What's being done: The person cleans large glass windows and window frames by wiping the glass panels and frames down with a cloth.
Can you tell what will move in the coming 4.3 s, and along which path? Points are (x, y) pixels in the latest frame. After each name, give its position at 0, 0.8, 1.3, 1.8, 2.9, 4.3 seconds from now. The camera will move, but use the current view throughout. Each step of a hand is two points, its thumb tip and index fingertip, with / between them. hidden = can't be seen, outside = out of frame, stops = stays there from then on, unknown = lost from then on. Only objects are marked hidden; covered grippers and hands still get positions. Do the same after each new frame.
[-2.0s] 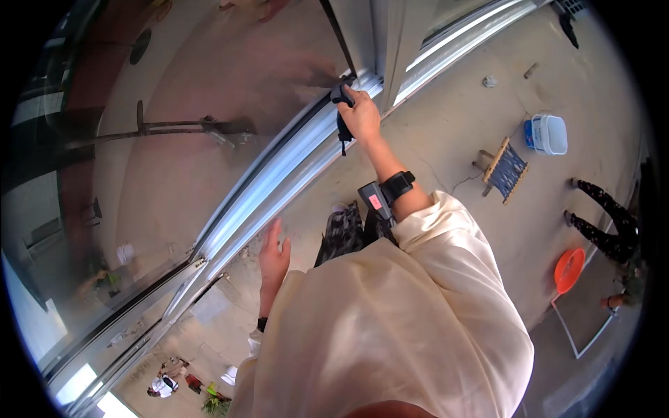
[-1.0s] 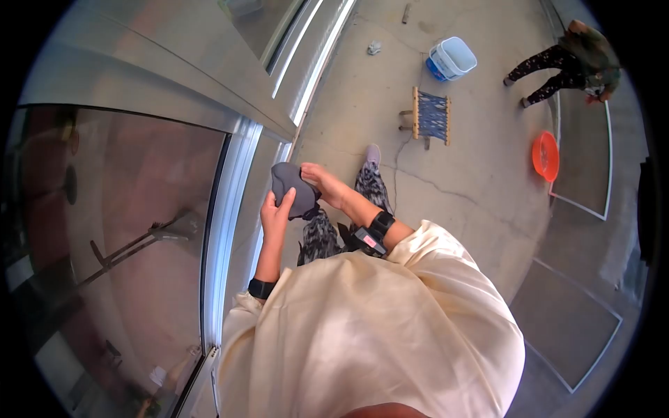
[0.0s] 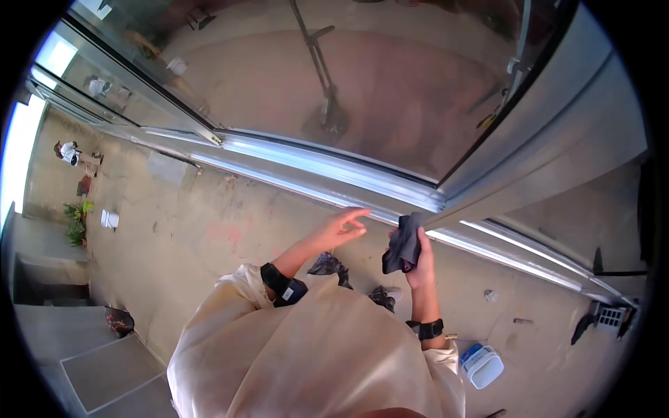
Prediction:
dark gray cloth: (403, 243) (293, 23) hidden hidden hidden hidden
left hand: (363, 232)/(369, 212) (172, 81)/(159, 69) (120, 53)/(97, 58) (113, 63)/(93, 63) stops
right hand: (423, 228)/(404, 223) (301, 36)/(283, 12) unknown

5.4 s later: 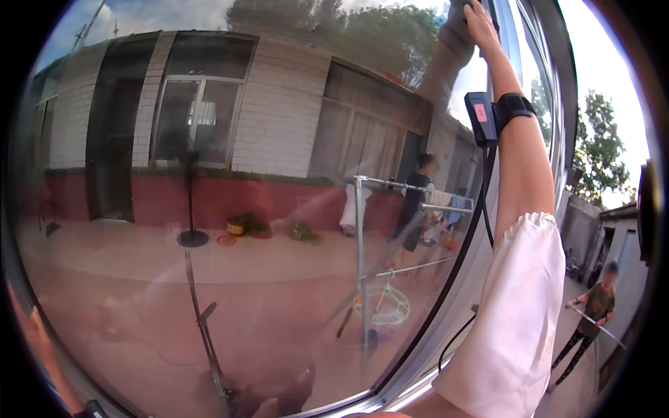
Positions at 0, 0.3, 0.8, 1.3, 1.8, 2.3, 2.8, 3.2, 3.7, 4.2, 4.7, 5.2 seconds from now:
dark gray cloth: (466, 10) (487, 34) (479, 136) outside (37, 155) (480, 109) (383, 121) (16, 195) (168, 50) (480, 150) (139, 38) (482, 128)
right hand: (466, 6)/outside (477, 17)/(480, 11) (488, 153)/(491, 128) outside (29, 222)/(15, 192) (476, 111)/(485, 95) (339, 117)/(373, 86) unknown

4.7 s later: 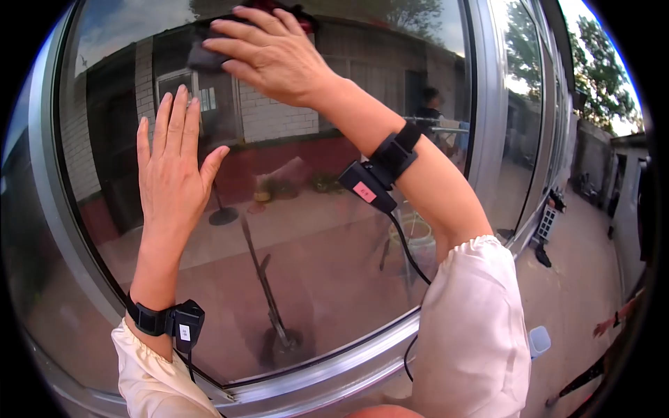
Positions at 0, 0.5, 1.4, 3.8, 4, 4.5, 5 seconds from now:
dark gray cloth: (246, 37) (464, 60) (145, 56) hidden outside outside outside
left hand: (217, 145)/(194, 98) (127, 112)/(101, 78) (118, 206)/(109, 157) (57, 214)/(46, 163) (60, 209)/(43, 161) (51, 208)/(46, 152) (79, 212)/(77, 176)
right hand: (229, 65)/(213, 44) (458, 61)/(465, 56) (138, 93)/(123, 71) outside outside outside unknown

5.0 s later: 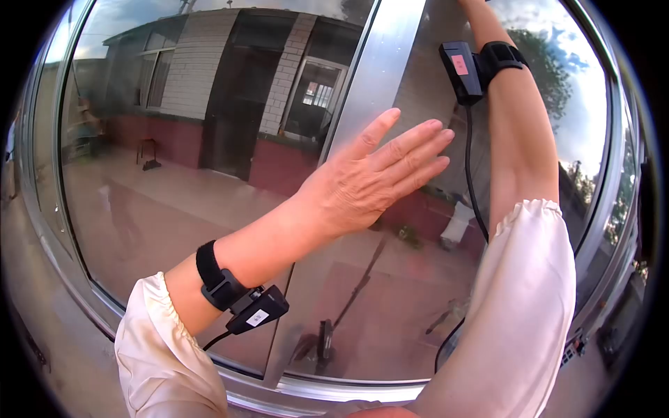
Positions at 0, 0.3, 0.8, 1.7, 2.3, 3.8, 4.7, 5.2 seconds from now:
dark gray cloth: (552, 97) (442, 58) (399, 187) (308, 147) (325, 358) (413, 379) (575, 205) (449, 137)
left hand: (386, 180)/(438, 159) (360, 266)/(391, 260) (177, 305)/(184, 296) (178, 339)/(186, 338) (308, 269)/(339, 252) (399, 378)/(384, 353) (429, 257)/(465, 218) (362, 220)/(400, 177)
right hand: outside (414, 88)/(416, 60) (413, 217)/(401, 195) (307, 194)/(293, 160) (342, 365)/(324, 361) (419, 375)/(411, 364) (574, 215)/(587, 200) (420, 178)/(422, 145)

